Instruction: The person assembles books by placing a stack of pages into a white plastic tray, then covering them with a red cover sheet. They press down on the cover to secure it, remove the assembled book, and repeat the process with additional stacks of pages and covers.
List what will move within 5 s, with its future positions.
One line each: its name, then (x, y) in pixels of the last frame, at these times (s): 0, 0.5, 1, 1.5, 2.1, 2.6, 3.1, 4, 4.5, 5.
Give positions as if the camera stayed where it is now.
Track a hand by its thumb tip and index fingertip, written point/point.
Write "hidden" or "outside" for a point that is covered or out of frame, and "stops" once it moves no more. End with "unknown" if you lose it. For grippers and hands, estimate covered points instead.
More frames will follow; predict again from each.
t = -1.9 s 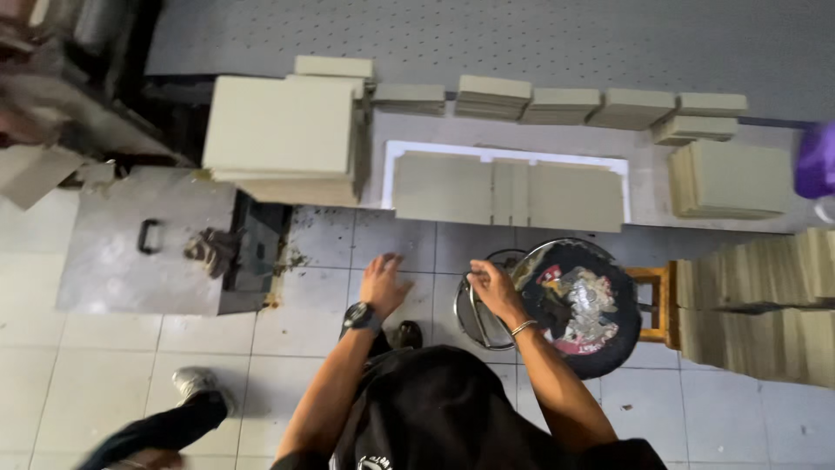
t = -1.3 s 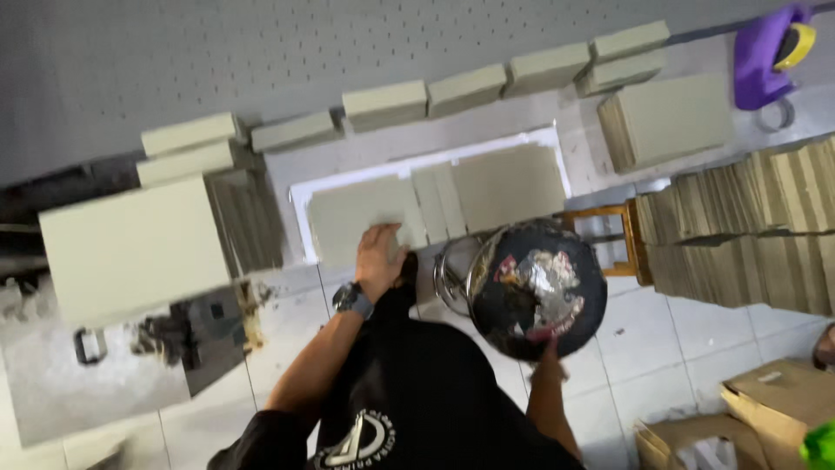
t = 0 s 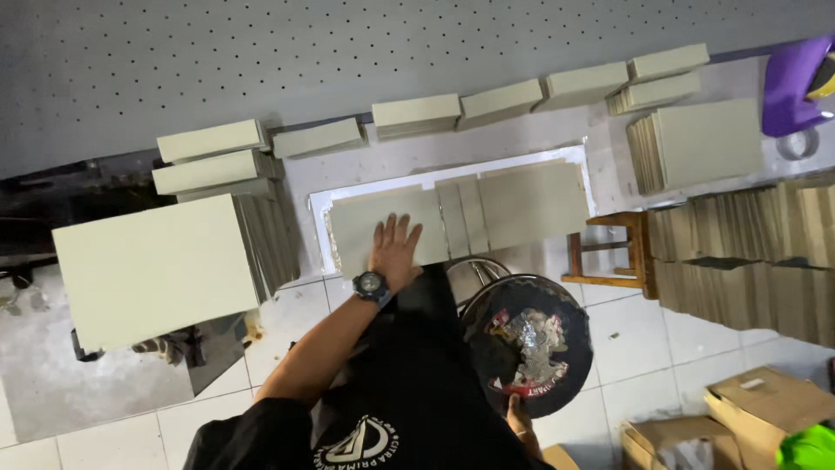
round stool with worn black seat: (527, 346) (527, 335) (581, 347) stops
left hand: (425, 277)/(424, 226) (417, 252)/(421, 228) (437, 275)/(420, 226) (425, 280)/(423, 227) (458, 256)/(449, 205) (457, 256)/(445, 205) (460, 257)/(447, 206) (436, 230)/(416, 199) stops
right hand: (514, 385)/(507, 402) (538, 289)/(559, 278) (461, 226)/(462, 199) (468, 234)/(464, 207) (492, 223)/(498, 190) (493, 226)/(500, 195) (485, 224)/(492, 192) (447, 230)/(445, 199) (496, 213)/(514, 181) (498, 211)/(516, 180)

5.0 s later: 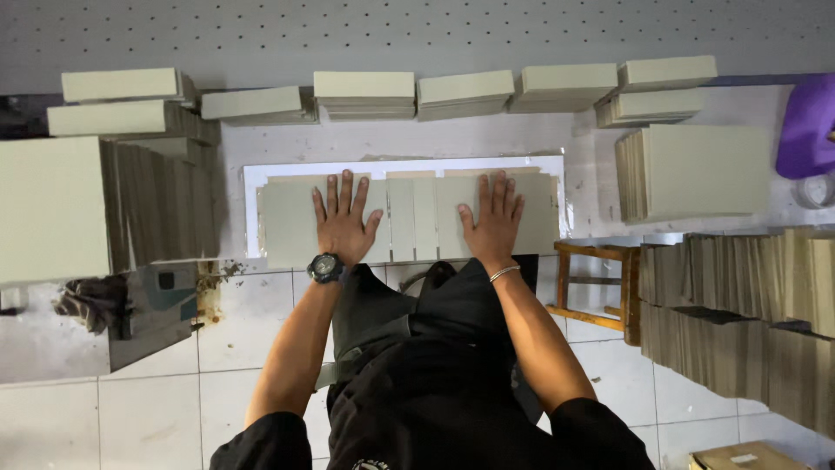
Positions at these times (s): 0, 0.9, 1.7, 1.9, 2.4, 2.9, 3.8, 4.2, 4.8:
left hand: (385, 218)/(368, 182) (389, 212)/(374, 174) (506, 235)/(513, 196) (507, 235)/(513, 195) (499, 226)/(504, 187) (392, 221)/(376, 184) (402, 223)/(402, 191) (405, 222)/(400, 186) (352, 215)/(320, 191)
right hand: (459, 210)/(485, 179) (503, 207)/(539, 185) (518, 203)/(558, 185) (520, 203)/(558, 185) (518, 203)/(557, 184) (491, 203)/(509, 173) (420, 221)/(422, 190) stops

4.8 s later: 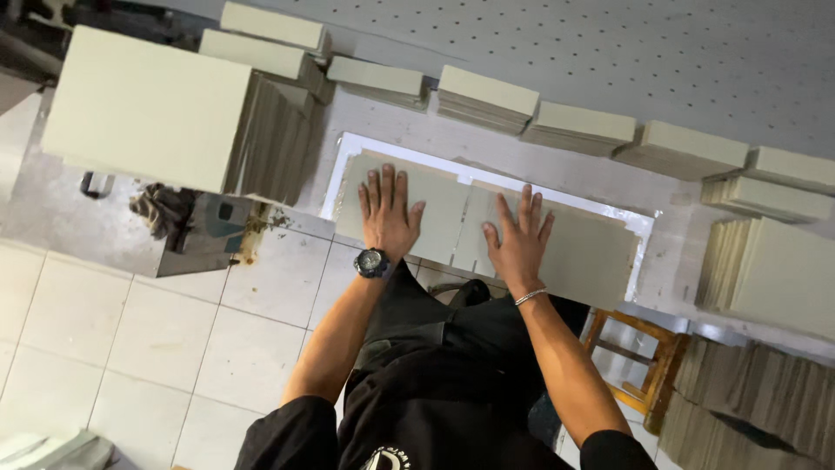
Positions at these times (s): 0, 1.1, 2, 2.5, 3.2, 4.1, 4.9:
left hand: (427, 208)/(405, 176) (414, 201)/(388, 167) (417, 203)/(390, 168) (430, 206)/(410, 171) (493, 235)/(500, 196) (494, 233)/(501, 193) (462, 216)/(456, 175)
right hand: (486, 231)/(501, 201) (426, 233)/(435, 195) (426, 230)/(436, 193) (425, 226)/(434, 189) (503, 236)/(524, 205) (495, 239)/(510, 207) (496, 238)/(511, 207)

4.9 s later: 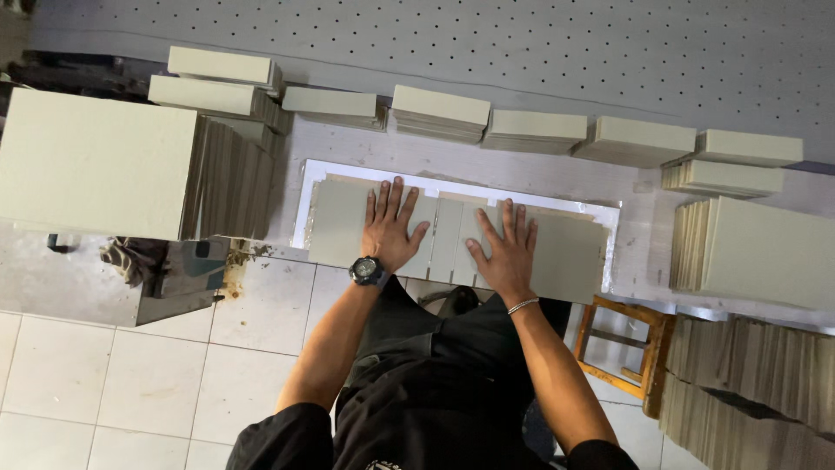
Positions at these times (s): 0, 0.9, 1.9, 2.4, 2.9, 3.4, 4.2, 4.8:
left hand: (432, 229)/(421, 190) (430, 226)/(420, 189) (424, 219)/(420, 191) (423, 218)/(400, 184) (424, 217)/(400, 183) (416, 213)/(391, 179) (398, 214)/(384, 181) (403, 223)/(383, 179)
right hand: (468, 246)/(479, 214) (468, 247)/(481, 214) (469, 247)/(481, 214) (471, 247)/(481, 214) (445, 236)/(449, 203) (334, 143)/(328, 92) (289, 49)/(294, 3) outside

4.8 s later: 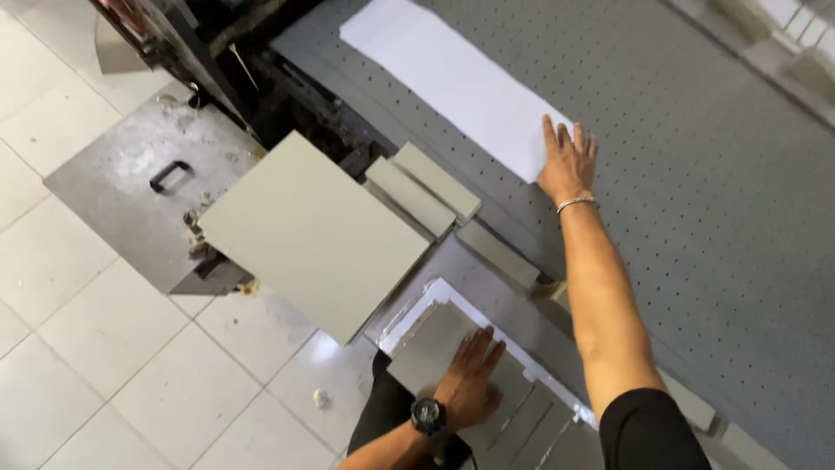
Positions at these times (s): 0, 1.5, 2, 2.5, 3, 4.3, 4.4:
red cover sheet with white back: (459, 86) (506, 117) (650, 154) (802, 307) outside (522, 428) (521, 427)
left hand: (501, 399)/(506, 348) (507, 397)/(502, 348) (515, 324)/(502, 293) (585, 301)/(532, 262) (457, 344)/(456, 328) (420, 323)/(439, 301) (424, 323)/(442, 303)
right hand: (545, 172)/(545, 115) (610, 201)/(601, 175) (810, 174)/outside unknown

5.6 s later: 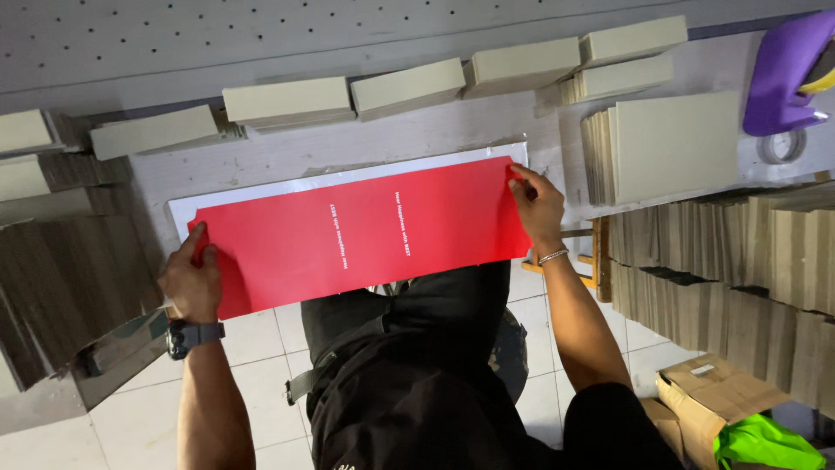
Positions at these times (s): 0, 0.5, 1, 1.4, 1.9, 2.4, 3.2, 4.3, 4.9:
red cover sheet with white back: (370, 232) (369, 232) (368, 235) (368, 236) (366, 235) (364, 233) (369, 236) (366, 239) (364, 210)
left hand: (213, 251)/(202, 228) (241, 237)/(201, 227) (257, 237)/(199, 222) (258, 236)/(204, 217) (256, 236)/(205, 217) (257, 237)/(223, 215) (330, 229)/(307, 198) (351, 283)/(370, 259) (346, 244)/(350, 221)
right hand: (513, 189)/(512, 174) (503, 184)/(525, 157) (281, 259)/(284, 212) (414, 220)/(432, 184) (403, 212)/(426, 178) (332, 229)/(343, 188) (339, 241)/(349, 201) (395, 277)/(384, 263) (404, 237)/(396, 221)

